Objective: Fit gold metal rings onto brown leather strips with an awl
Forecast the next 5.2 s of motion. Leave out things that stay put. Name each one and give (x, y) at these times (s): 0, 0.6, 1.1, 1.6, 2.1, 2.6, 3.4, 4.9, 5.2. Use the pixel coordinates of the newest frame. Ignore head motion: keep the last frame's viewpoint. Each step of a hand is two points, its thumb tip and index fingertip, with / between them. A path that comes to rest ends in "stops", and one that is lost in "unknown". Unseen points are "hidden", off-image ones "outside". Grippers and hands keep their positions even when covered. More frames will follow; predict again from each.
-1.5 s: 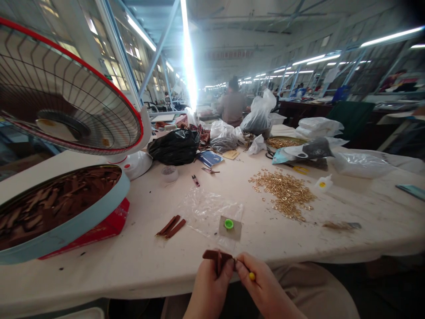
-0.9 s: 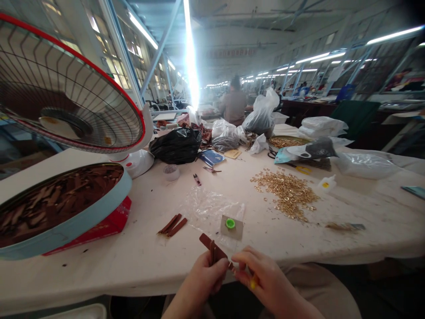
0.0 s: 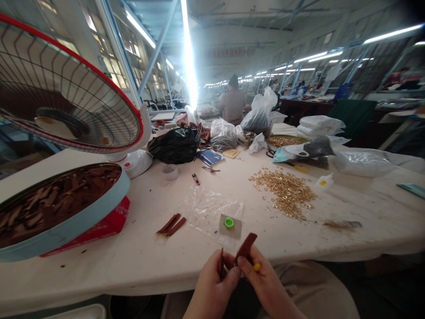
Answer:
yellow-handled awl: (256, 268) (249, 259) (249, 243) (252, 212) (255, 213) (271, 222) (256, 244) (245, 269) (260, 277)
brown leather strip: (245, 248) (243, 243) (234, 236) (220, 225) (221, 224) (229, 220) (240, 235) (167, 221) (167, 221)
brown leather strip: (221, 263) (215, 255) (211, 242) (205, 227) (204, 227) (211, 230) (215, 245) (216, 249) (230, 266)
gold metal ring: hidden hidden hidden hidden hidden (224, 232) hidden (157, 232) (157, 232)
left hand: (236, 267)/(234, 270) (233, 256)/(229, 264) (227, 242)/(223, 250) (215, 223)/(213, 234) (216, 222)/(213, 234) (225, 226)/(223, 238) (232, 245)/(227, 252) (201, 235)/(205, 227) (220, 259)/(226, 247)
right hand: (238, 257)/(232, 251) (232, 249)/(228, 252) (242, 228)/(240, 245) (249, 201)/(243, 213) (253, 203)/(246, 214) (274, 204)/(265, 219) (239, 233)/(243, 249) (226, 259)/(231, 272) (240, 267)/(247, 284)

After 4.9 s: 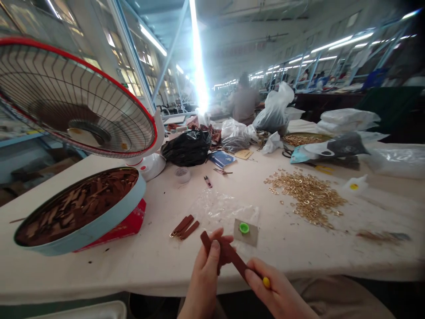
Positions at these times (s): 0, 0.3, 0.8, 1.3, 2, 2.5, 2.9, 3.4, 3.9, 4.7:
yellow-handled awl: (266, 283) (285, 294) (322, 221) (318, 224) (287, 279) (277, 285) (278, 289) (283, 287) (284, 278) (273, 255)
brown leather strip: (234, 258) (250, 278) hidden hidden (234, 257) (233, 257) (234, 250) (250, 260) (274, 259) (254, 246)
brown leather strip: (208, 245) hidden hidden hidden (230, 259) (235, 267) (234, 262) (251, 278) (247, 273) (231, 254)
left hand: (218, 242)/(221, 234) (238, 268)/(244, 255) unknown
right hand: (244, 269)/(250, 284) (262, 281)/(270, 301) (325, 223)/(317, 220) (316, 227)/(316, 227) (263, 270)/(266, 276) (256, 269)/(259, 284) (256, 277)/(257, 283) (260, 276)/(267, 286) (263, 268)/(260, 269) (259, 241)/(255, 252)

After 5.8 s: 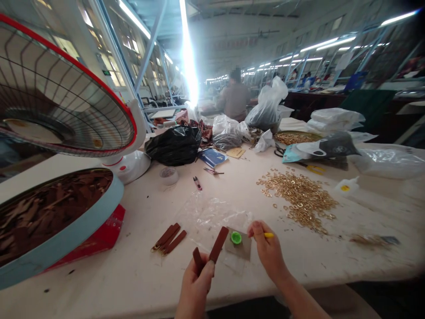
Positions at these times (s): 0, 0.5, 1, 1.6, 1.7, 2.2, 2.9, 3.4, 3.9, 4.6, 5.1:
yellow-handled awl: (262, 235) (298, 268) (301, 310) (259, 305) (251, 301) (299, 258) (326, 231) (323, 230) (320, 229) (357, 284) outside
brown leather strip: (218, 245) (241, 248) (257, 281) (247, 284) (228, 268) (139, 255) (179, 264) (136, 260) (160, 243) (164, 240) (158, 247)
brown leather strip: (199, 261) (214, 271) (221, 292) (213, 298) (201, 285) (134, 251) (173, 257) (132, 264) (138, 255) (146, 244) (223, 304)
gold metal ring: hidden hidden hidden hidden hidden hidden hidden hidden hidden (315, 268) outside
bunch of ringed leather strips: (171, 239) (171, 239) (171, 239) (171, 239) (171, 239) (171, 239) (171, 239) (171, 239) (171, 241) (171, 239) (165, 249)
left hand: (214, 260)/(209, 266) (237, 272)/(232, 277) (245, 302)/(238, 302) (233, 307)/(228, 312) (206, 285)/(205, 290) (151, 247)/(150, 252) (185, 250)/(186, 251) (137, 260)/(143, 259) (159, 249)/(158, 247) (156, 242)/(155, 247) (231, 295)/(237, 290)
right hand: (255, 224)/(251, 237) (304, 241)/(292, 268) (283, 287)/(276, 299) (231, 304)/(235, 311) (232, 295)/(230, 289) (279, 250)/(276, 246) (325, 231)/(322, 233) unknown

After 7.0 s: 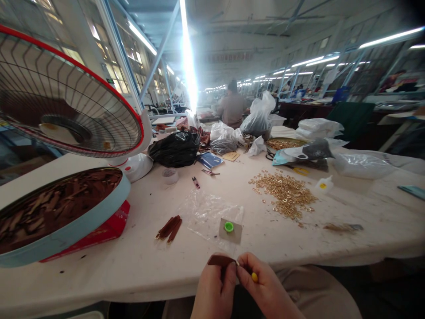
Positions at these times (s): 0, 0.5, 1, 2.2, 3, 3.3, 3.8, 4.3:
yellow-handled awl: (254, 277) (259, 287) (262, 295) (258, 270) (260, 269) (256, 274) (249, 269) (253, 248)
brown leather strip: (222, 261) (217, 251) (223, 258) (249, 251) (249, 249) (251, 249) (245, 251) (236, 238)
gold metal ring: (237, 263) (234, 268) (237, 283) (238, 270) (237, 268) (236, 265) hidden hidden
left hand: (231, 265)/(235, 269) (230, 262)/(231, 272) (239, 278)/(241, 281) (234, 275)/(238, 281) (241, 270)/(234, 277) (240, 267)/(239, 273) (232, 262)/(236, 262) (227, 250)/(224, 258)
right hand: (235, 266)/(240, 278) (241, 278)/(236, 275) (240, 294)/(239, 293) (240, 263)/(235, 268) (242, 258)/(236, 263) (240, 259)/(237, 267) (234, 257)/(235, 270) (248, 230)/(245, 247)

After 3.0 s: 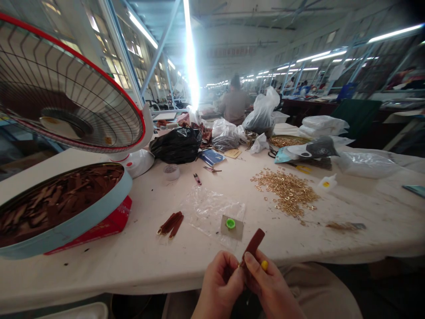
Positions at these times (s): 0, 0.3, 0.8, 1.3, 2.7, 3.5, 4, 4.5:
yellow-handled awl: (264, 265) (259, 270) (252, 265) (255, 244) (266, 225) (265, 250) (266, 263) (268, 278)
brown leather strip: (252, 245) (254, 246) (247, 247) (239, 234) (230, 219) (248, 235) (253, 248) (258, 264)
gold metal ring: (240, 264) (238, 261) hidden hidden (225, 233) hidden hidden hidden
left hand: (245, 266)/(236, 273) (243, 263)/(241, 269) (235, 258)/(238, 258) (229, 246)/(226, 254) (226, 230)/(225, 242) (239, 249)/(233, 257) unknown
right hand: (245, 254)/(239, 259) (243, 255)/(239, 263) (237, 253)/(237, 266) (251, 227)/(248, 243) (276, 206)/(265, 221) (243, 241)/(246, 256) unknown

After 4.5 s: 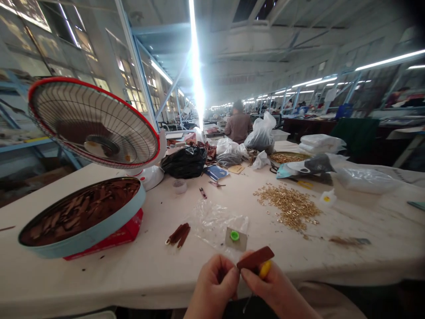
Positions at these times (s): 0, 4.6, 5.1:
flat metal blade: (362, 241) (368, 230) (404, 256)
left hand: (241, 266)/(232, 278) (365, 233)/(367, 237) (409, 256)/(420, 264)

